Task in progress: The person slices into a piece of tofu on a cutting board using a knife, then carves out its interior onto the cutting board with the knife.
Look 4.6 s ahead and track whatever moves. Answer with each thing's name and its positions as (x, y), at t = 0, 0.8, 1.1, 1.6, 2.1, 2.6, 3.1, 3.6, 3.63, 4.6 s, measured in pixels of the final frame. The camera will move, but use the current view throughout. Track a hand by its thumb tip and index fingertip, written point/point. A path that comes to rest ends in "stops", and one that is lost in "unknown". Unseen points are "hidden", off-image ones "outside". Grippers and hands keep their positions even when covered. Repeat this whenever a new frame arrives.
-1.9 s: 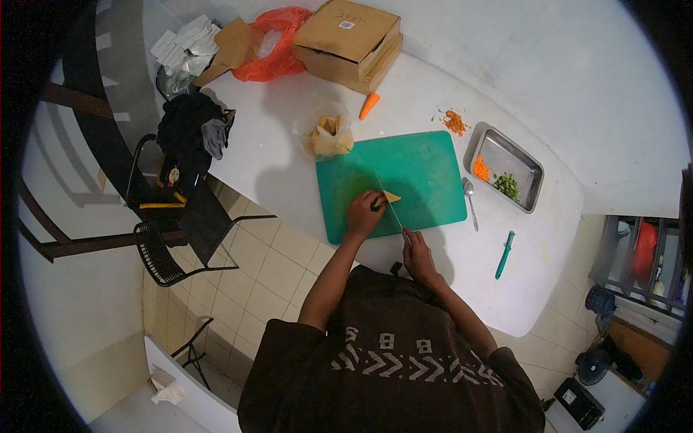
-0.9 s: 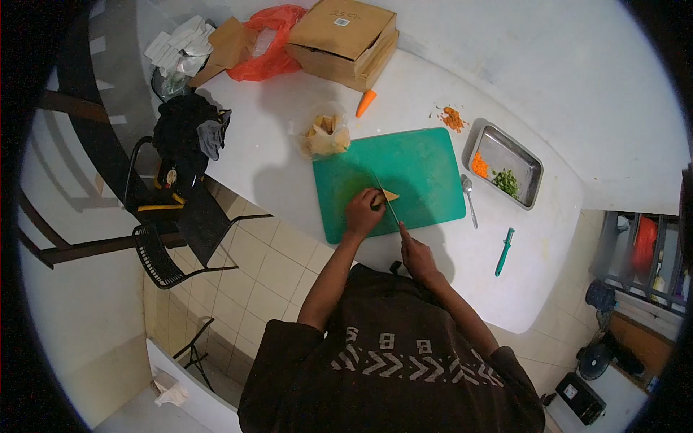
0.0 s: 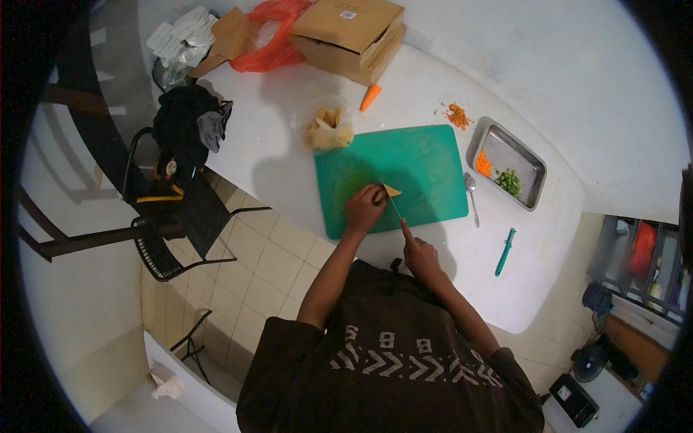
right hand: (406, 247)/(404, 218) (406, 249)/(405, 219) (406, 248)/(404, 218) (407, 246)/(404, 217) (402, 241)/(402, 211) (402, 234)/(398, 206) (412, 252)/(409, 221) (410, 250)/(407, 220) (410, 249)/(407, 220) (406, 238)/(402, 210)

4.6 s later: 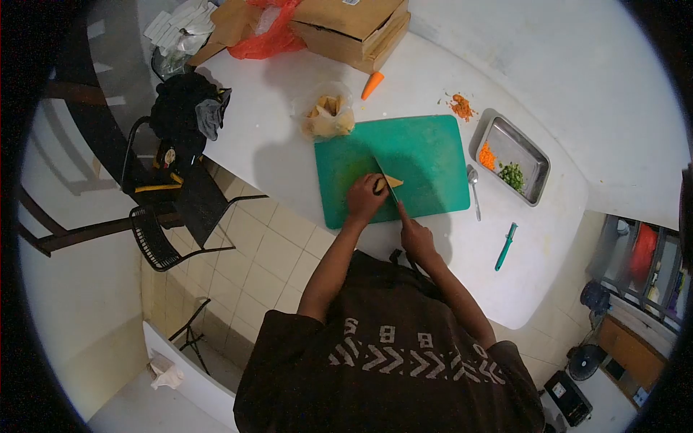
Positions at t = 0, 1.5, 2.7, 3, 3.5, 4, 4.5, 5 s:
large kitchen knife: (395, 198) (399, 204) (400, 209) (403, 208) (405, 207) (401, 200) (401, 219) (397, 226)
piece of fried tofu: (382, 184) (382, 183) (371, 190) (376, 195) (378, 189) (355, 176) stops
left hand: (386, 187)/(381, 175) (383, 188)/(378, 180) (367, 196)/(373, 182) (374, 202)/(378, 186) (377, 199)/(379, 183) (348, 180)/(354, 171) stops
right hand: (407, 230)/(403, 201) (407, 235)/(406, 207) (411, 243)/(414, 216) (414, 244)/(415, 217) (416, 240)/(419, 213) (421, 247)/(421, 218) (422, 253)/(418, 225) (421, 259)/(411, 233)

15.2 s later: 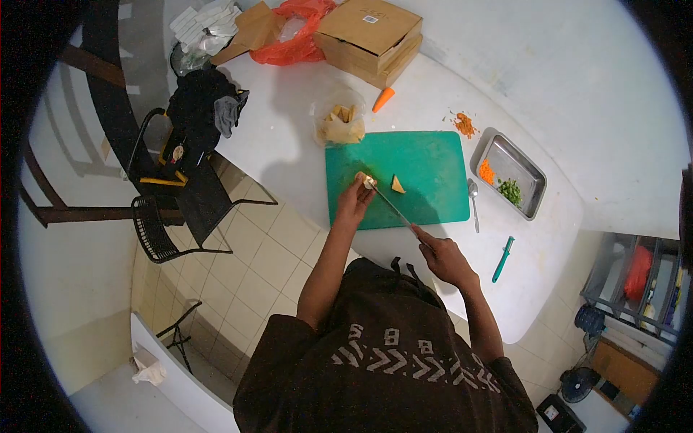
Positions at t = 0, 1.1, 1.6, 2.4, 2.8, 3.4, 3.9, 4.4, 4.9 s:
large kitchen knife: (404, 220) (423, 202) (424, 202) (428, 202) (429, 202) stops
piece of fried tofu: (368, 182) (390, 162) (394, 158) (395, 161) (398, 162) stops
left hand: (359, 175)/(365, 177) (387, 154)/(388, 156) (389, 148)/(394, 151) (391, 153)/(393, 154) (392, 154)/(393, 154) (394, 152)/(397, 152) (397, 154)/(400, 154) stops
right hand: (425, 248)/(415, 225) (440, 229)/(431, 208) (438, 227)/(435, 207) (440, 231)/(434, 208) stops

